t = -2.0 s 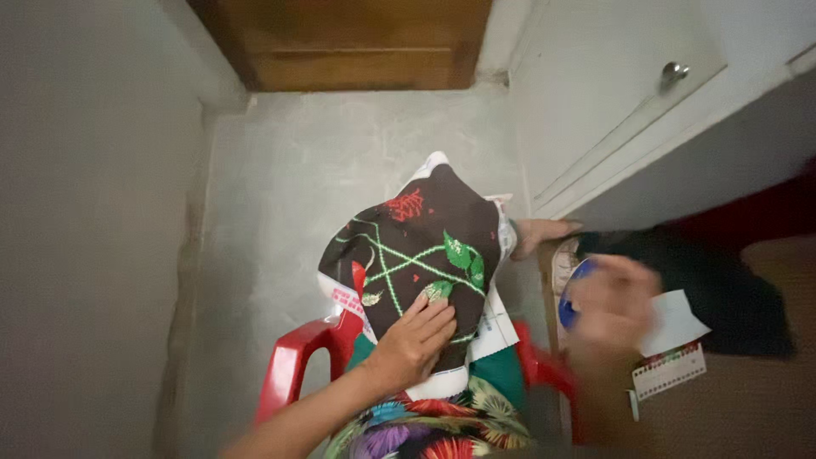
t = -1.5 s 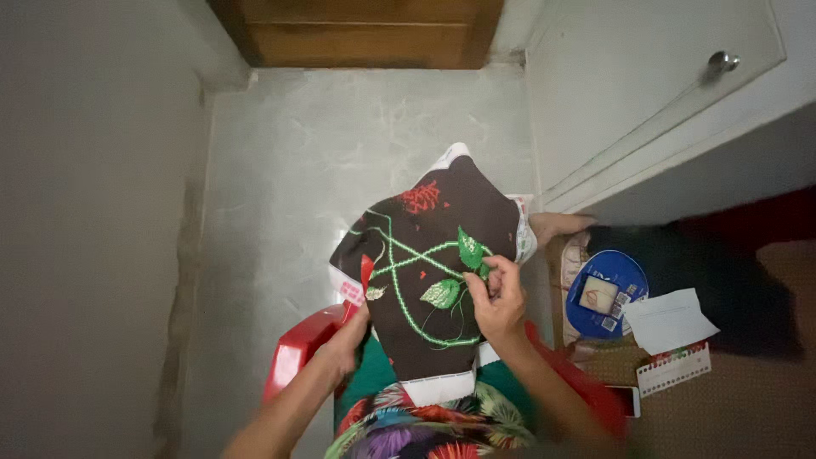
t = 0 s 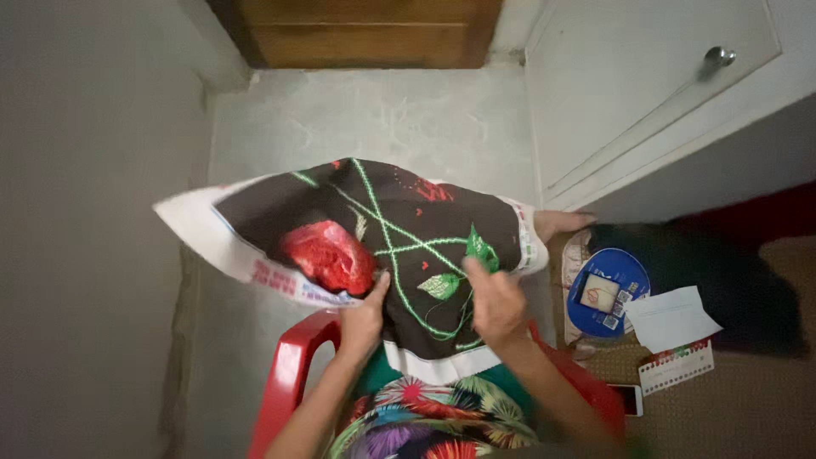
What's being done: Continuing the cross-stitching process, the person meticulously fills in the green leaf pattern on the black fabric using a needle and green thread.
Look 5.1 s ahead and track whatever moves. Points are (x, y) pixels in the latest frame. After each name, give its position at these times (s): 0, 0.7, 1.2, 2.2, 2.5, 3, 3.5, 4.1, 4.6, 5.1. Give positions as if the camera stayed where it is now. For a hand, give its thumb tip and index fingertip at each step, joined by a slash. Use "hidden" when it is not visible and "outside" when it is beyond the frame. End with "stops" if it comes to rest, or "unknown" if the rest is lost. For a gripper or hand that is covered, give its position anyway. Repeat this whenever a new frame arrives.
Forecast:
needle with green thread: (465, 265) (452, 268) (455, 282) (445, 296) (449, 292) (446, 306) (451, 295) (443, 293) stops
left hand: (392, 273)/(383, 271) (408, 289)/(404, 283) (432, 285)/(427, 272) (429, 299)/(428, 287) stops
right hand: (474, 281)/(477, 260) (467, 282)/(451, 269) (468, 290)/(460, 272) (450, 299)/(451, 304) (455, 290)/(454, 291) (453, 311)/(450, 314) (466, 303)/(456, 295) (465, 301)/(448, 295) stops

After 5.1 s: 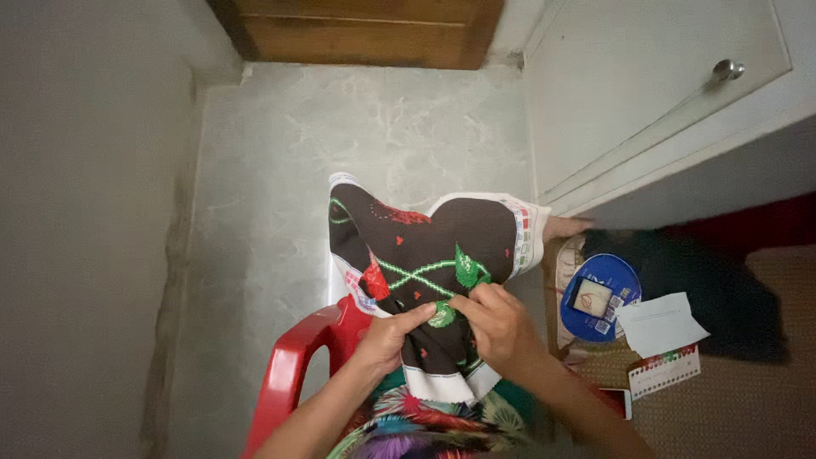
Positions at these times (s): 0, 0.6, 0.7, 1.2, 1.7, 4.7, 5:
needle with green thread: (449, 302) (452, 307) (452, 307) (454, 306) (456, 306) hidden (683, 292)
right hand: (473, 308)/(453, 302) (463, 307)/(453, 308) (461, 307)/(451, 307) (454, 305)/(453, 304) (461, 305)/(457, 305) outside (740, 292)/(732, 298)

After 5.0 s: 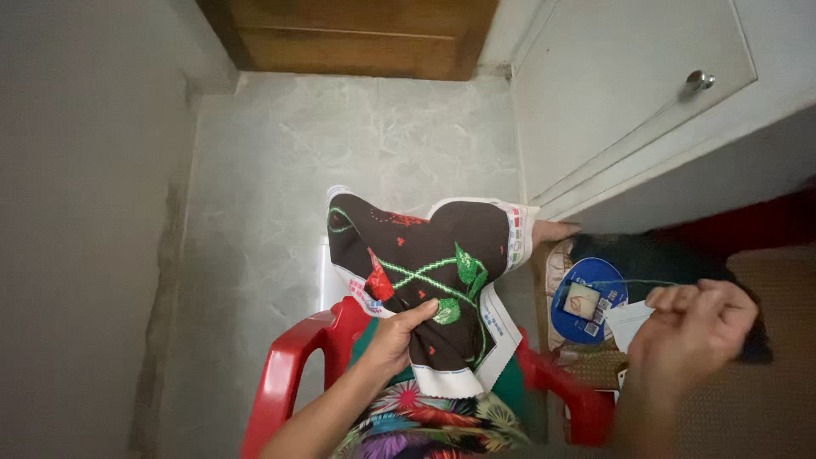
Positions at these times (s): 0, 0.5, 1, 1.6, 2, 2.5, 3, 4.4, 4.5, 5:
needle with green thread: (666, 286) (457, 307) (447, 310) (465, 317) (458, 308) (456, 308) (455, 303) (449, 303) stops
left hand: (436, 305)/(438, 297) (439, 307)/(440, 296) (444, 309)/(436, 297) (441, 312)/(437, 293) (441, 310)/(438, 298) (439, 310)/(438, 295) (439, 308)/(428, 283) (440, 304)/(436, 287) stops
right hand: (717, 284)/(710, 290) (470, 308)/(463, 308) (455, 315)/(450, 321) (477, 323)/(467, 318) (472, 318)/(460, 310) (471, 316)/(459, 310) (466, 316)/(455, 306) (464, 299)/(445, 303) stops

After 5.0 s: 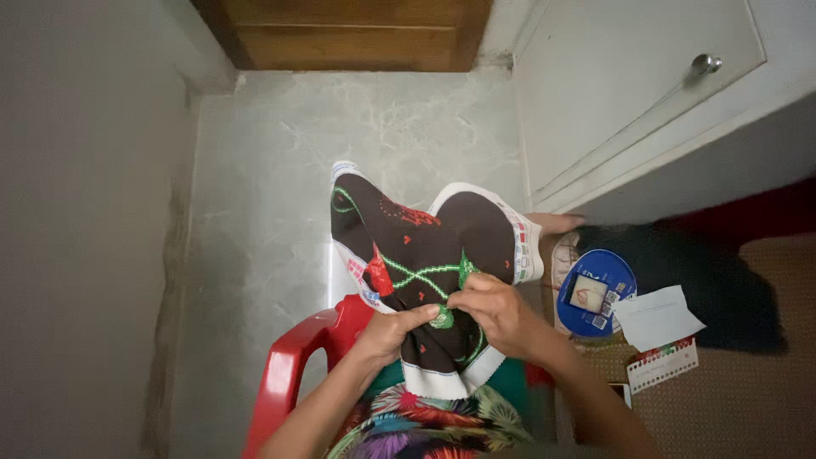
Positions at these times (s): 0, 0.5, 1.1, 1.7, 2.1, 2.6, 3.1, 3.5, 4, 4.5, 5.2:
right hand: (461, 300)/(445, 307) (467, 300)/(444, 304) (460, 304)/(440, 306) (451, 309)/(447, 310) (452, 308)/(448, 313) (456, 304)/(448, 310) (460, 304)/(448, 305) (458, 305)/(444, 309) (450, 309)/(444, 313) stops

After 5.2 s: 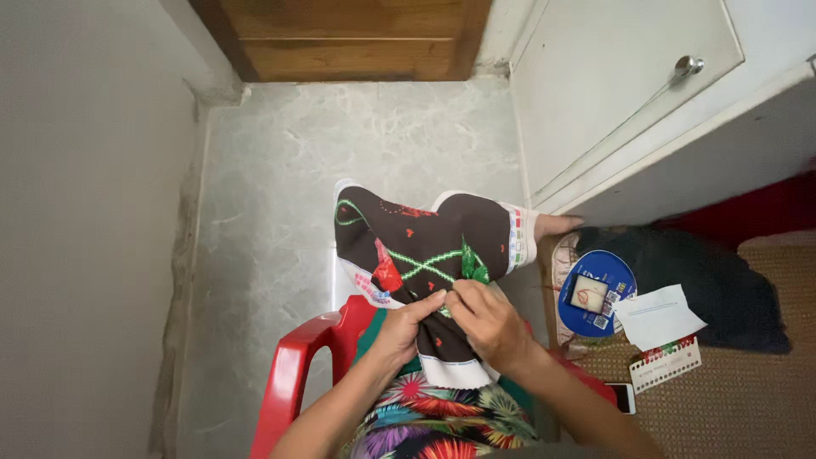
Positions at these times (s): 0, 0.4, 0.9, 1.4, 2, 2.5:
needle with green thread: (447, 293) (451, 296) (464, 397) (458, 351) (453, 303) (455, 317)
right hand: (452, 303)/(445, 298) (456, 300)/(455, 298) (471, 442)/(466, 451) outside (460, 308)/(461, 312) (449, 332)/(460, 315)

